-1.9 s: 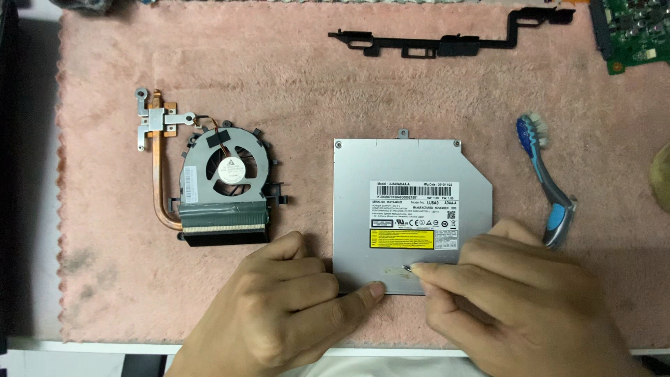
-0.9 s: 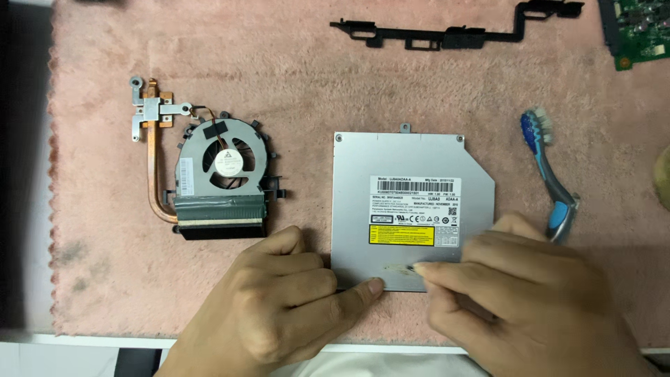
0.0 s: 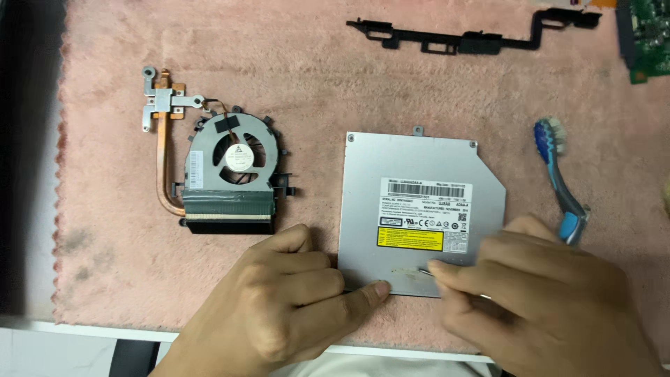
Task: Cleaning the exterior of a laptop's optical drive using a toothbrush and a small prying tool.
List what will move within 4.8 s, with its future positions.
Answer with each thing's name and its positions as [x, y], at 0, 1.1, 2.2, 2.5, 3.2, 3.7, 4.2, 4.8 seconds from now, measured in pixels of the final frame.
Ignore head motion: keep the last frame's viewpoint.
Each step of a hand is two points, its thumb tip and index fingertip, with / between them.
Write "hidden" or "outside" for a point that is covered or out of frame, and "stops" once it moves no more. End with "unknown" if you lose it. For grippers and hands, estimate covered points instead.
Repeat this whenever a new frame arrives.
thin metal prying tool: [478, 293] [458, 294] [460, 292] [473, 295] [464, 304] [468, 303] [471, 303] [473, 305]
left hand: [380, 295]/[363, 308] [374, 289]/[368, 296] [375, 289]/[371, 294] [377, 290]/[373, 295] [380, 294]/[385, 291] [380, 294]/[380, 296] [382, 295]/[371, 301] [384, 295]/[359, 312]
right hand: [442, 273]/[450, 293] [438, 272]/[435, 285] [432, 268]/[436, 285] [450, 279]/[436, 280] [441, 282]/[430, 282] [445, 282]/[436, 290] [450, 287]/[435, 279] [450, 282]/[434, 276]

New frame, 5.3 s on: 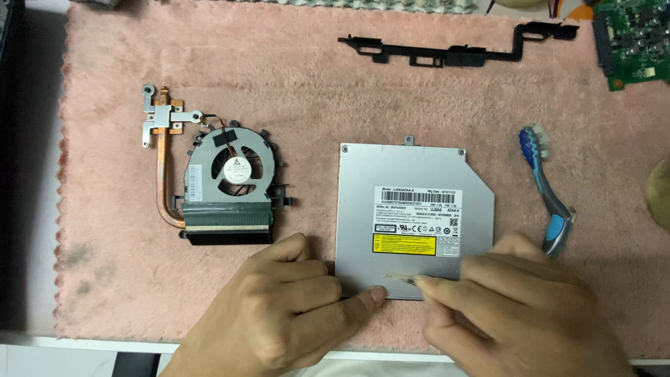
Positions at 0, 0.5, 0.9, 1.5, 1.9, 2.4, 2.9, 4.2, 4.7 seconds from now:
blue and gray toothbrush: [558, 214] [558, 214] [558, 214] [546, 223] [655, 321] [546, 357] [514, 366] [554, 348] [581, 293]
thin metal prying tool: [461, 306] [457, 301] [622, 180] [594, 185] [607, 192] stops
left hand: [376, 299]/[363, 310] [375, 301]/[371, 304] [383, 309]/[379, 302] [383, 331]/[351, 312] [311, 303]/[298, 287] [277, 259]/[273, 246] [293, 266]/[283, 248] [352, 286]/[354, 272] [370, 296]/[392, 299]
right hand: [441, 288]/[428, 284] [439, 284]/[431, 278] [590, 179]/[594, 178] [563, 248]/[521, 231] [589, 314]/[603, 329] [479, 323]/[473, 303] [442, 330]/[434, 315] [491, 326]/[478, 335] [542, 276]/[536, 265]

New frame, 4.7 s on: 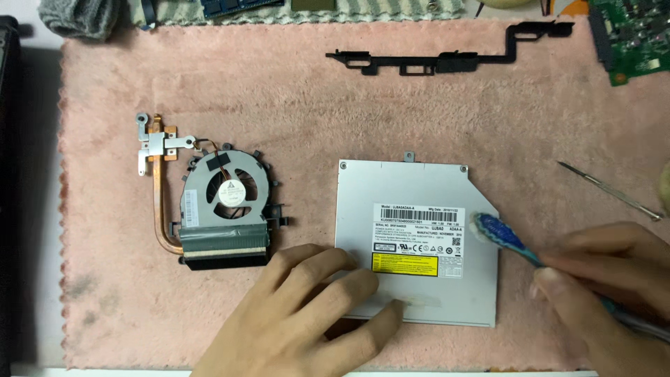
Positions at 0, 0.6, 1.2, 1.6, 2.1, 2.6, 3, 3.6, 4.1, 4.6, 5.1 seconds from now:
silver laptop optical drive: [417, 242] [417, 242] [417, 242] [417, 242] [417, 242] [417, 242] [423, 255] [422, 231] stops
blue and gray toothbrush: [591, 296] [596, 288] [595, 289] [602, 353] outside outside outside [639, 355] outside [468, 345] [548, 350]
left hand: [375, 311]/[397, 313] [375, 314]/[393, 311] [379, 323]/[396, 307] [392, 346]/[350, 289] [388, 352]/[350, 231] [367, 346]/[370, 197] [365, 373]/[383, 178] [437, 332]/[332, 217] [437, 333]/[346, 222] [437, 332]/[329, 224] [448, 343]/[334, 218]
right hand: [551, 280]/[544, 268] [554, 267]/[546, 266] [539, 259]/[533, 249] [518, 312]/[510, 302] [500, 352]/[482, 343] [411, 343]/[391, 330] [600, 349]/[602, 327] [526, 279]/[517, 267] [469, 295]/[456, 284] [397, 298]/[385, 291] [461, 267]/[462, 259]

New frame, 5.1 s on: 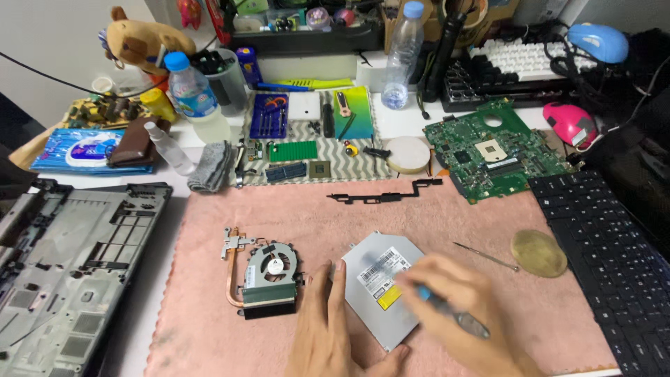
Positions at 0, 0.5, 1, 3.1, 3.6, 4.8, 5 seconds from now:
silver laptop optical drive: [387, 287] [396, 291] [401, 279] [363, 276] stops
blue and gray toothbrush: [430, 296] [510, 262] [501, 259] [459, 250] stops
small clear spray bottle: [170, 149] [170, 149] [170, 149] [154, 149] [402, 283] [348, 281] [364, 286]
left hand: [411, 349]/[337, 267] [429, 359]/[360, 253] [426, 341]/[383, 231] [162, 132]/[158, 130] [391, 277]/[396, 270] [177, 294]/[181, 289] [172, 296]/[176, 288]
right hand: [403, 287]/[403, 283] [486, 251]/[481, 243] [496, 249]/[484, 234] [500, 257]/[485, 246] [394, 302]/[391, 246] [314, 271]/[306, 271] [339, 269]/[328, 257]

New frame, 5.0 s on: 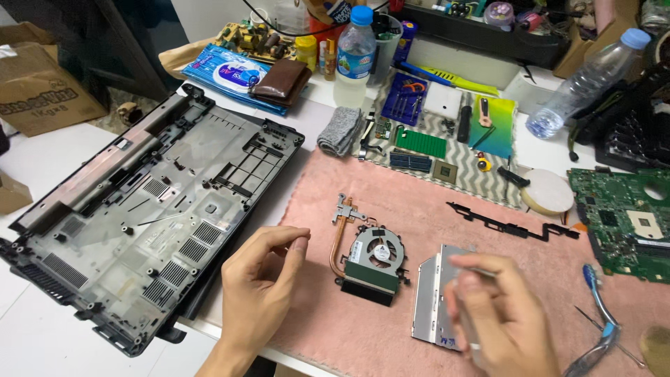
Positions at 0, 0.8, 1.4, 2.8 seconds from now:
small clear spray bottle: [471, 314] [616, 308] [614, 308] [624, 296]
long black plastic bracket: [511, 228] [511, 228] [496, 224] [502, 217]
left hand: [303, 247]/[309, 241] [444, 236]/[448, 226] [440, 203]/[450, 210] [497, 210]/[501, 209]
right hand: [466, 289]/[449, 270] [621, 286]/[620, 251] [609, 298]/[610, 266] [616, 287]/[618, 254]

